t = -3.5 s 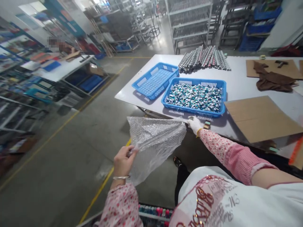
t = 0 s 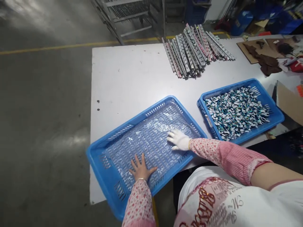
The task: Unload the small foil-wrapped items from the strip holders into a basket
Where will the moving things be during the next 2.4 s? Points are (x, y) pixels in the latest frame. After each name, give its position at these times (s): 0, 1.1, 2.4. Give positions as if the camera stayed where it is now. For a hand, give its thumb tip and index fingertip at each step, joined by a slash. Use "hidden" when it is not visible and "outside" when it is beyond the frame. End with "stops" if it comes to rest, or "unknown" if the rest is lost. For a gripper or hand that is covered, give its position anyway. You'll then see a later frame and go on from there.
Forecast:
clear bubble wrap sheet: (147, 146) (145, 141) (179, 173)
left hand: (154, 165)/(141, 154) (140, 147)/(125, 137) (231, 218)/(226, 215)
right hand: (172, 149)/(168, 138) (173, 139)/(171, 133) (222, 204)/(218, 198)

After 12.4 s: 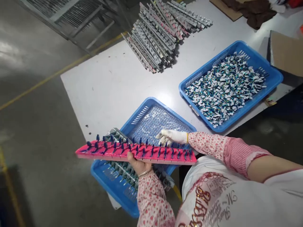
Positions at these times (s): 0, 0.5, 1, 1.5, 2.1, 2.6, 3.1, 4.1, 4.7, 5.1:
pair of pink strip holders: (137, 153) (137, 155) (139, 154) (139, 153) (137, 151) (135, 151) (133, 150) hidden (124, 167) (118, 175)
left hand: (128, 151)/(137, 145) (135, 155)/(141, 148) (134, 153)/(141, 146) (134, 151)/(141, 145) (135, 150)/(143, 144) unknown
right hand: (158, 137)/(156, 143) (154, 149)/(154, 150) (155, 150)/(157, 149) (155, 154)/(156, 151) (155, 148)/(157, 147) (153, 139)/(157, 145) (154, 144)/(156, 144) (151, 139)/(154, 137) (158, 141)/(161, 142) (165, 148)/(166, 148)

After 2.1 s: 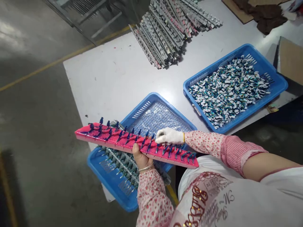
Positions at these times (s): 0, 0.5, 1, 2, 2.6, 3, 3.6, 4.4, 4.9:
pair of pink strip holders: (137, 144) (135, 144) (133, 143) hidden (123, 158) (116, 166) (113, 170) (112, 170) (109, 172)
right hand: (156, 142)/(157, 142) (154, 134)/(156, 140) (154, 139)/(156, 140) (152, 133)/(155, 132) (158, 137)/(161, 138) (165, 144)/(165, 144) (172, 154)/(165, 146) (171, 147)/(173, 149) (175, 153)/(172, 151)

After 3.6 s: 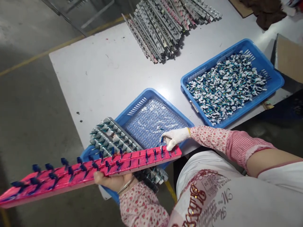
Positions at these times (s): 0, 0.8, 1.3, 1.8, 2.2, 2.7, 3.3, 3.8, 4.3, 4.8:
pair of pink strip holders: (107, 170) (105, 170) (102, 172) (102, 172) (102, 173) (104, 172) (112, 164) (136, 153) (145, 151) (141, 150)
left hand: (97, 171)/(103, 156) (93, 175)/(102, 157) (89, 178)/(101, 154) (94, 173)/(105, 153) (96, 169)/(104, 156) (94, 171)/(107, 157) (108, 163)/(120, 152) (142, 153)/(143, 142) (140, 152)/(148, 143) (136, 152)/(147, 142)
right hand: (168, 152)/(162, 144) (168, 145)/(170, 146) (171, 151)/(169, 149) (163, 133)/(162, 132) (155, 153)/(159, 151) (159, 126)/(162, 128) (152, 134)/(156, 137) (138, 144)/(142, 140) (152, 125)/(156, 124) (148, 130)/(150, 134)

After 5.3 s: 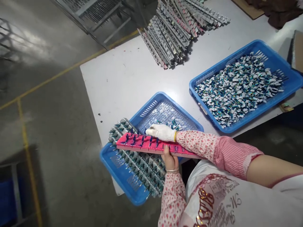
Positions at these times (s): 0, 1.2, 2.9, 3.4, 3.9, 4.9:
pair of pink strip holders: (161, 146) (161, 144) (165, 142) (161, 141) (176, 138) (227, 102)
left hand: (165, 145)/(163, 141) (169, 142)/(163, 137) (174, 140)/(170, 135) (177, 137)/(173, 133) (163, 130)/(167, 125) (120, 190)/(118, 188)
right hand: (147, 130)/(151, 132) (143, 136)/(147, 136) (134, 124)/(138, 126) unknown

